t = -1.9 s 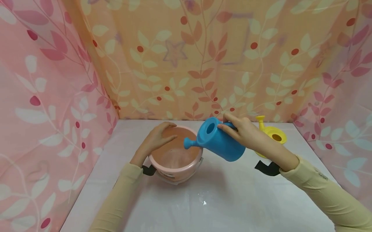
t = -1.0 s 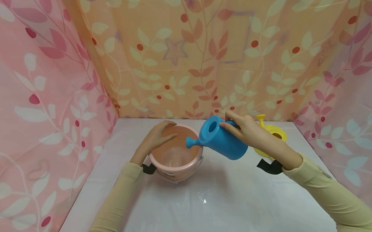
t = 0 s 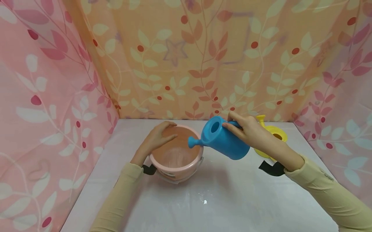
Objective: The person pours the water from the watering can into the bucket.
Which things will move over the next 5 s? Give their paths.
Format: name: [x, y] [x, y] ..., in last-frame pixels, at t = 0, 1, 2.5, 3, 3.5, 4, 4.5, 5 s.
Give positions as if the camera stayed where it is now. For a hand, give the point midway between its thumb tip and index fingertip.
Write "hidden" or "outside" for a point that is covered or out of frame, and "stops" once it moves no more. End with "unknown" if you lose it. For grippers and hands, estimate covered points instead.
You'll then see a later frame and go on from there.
right hand: [226, 127] [228, 127] [227, 126] [227, 127] [224, 125] [222, 124] [220, 123] [217, 122]

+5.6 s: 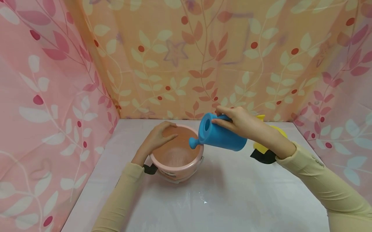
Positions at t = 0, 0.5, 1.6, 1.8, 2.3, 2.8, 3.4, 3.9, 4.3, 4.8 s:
blue watering can: [223, 133] [224, 132] [223, 129] [223, 129] [224, 126] [227, 126] [231, 130] [235, 133] [237, 135] [239, 137]
right hand: [216, 122] [216, 120] [214, 119] [213, 118] [214, 114] [220, 114] [230, 116] [238, 117] [244, 120] [251, 124]

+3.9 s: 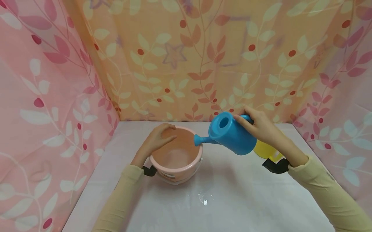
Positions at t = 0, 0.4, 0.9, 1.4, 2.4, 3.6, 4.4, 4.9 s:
blue watering can: [233, 134] [235, 136] [237, 138] [239, 143] [239, 149] [236, 150] [237, 145] [241, 143]
right hand: [235, 119] [242, 121] [249, 125] [253, 132] [256, 140] [251, 146] stops

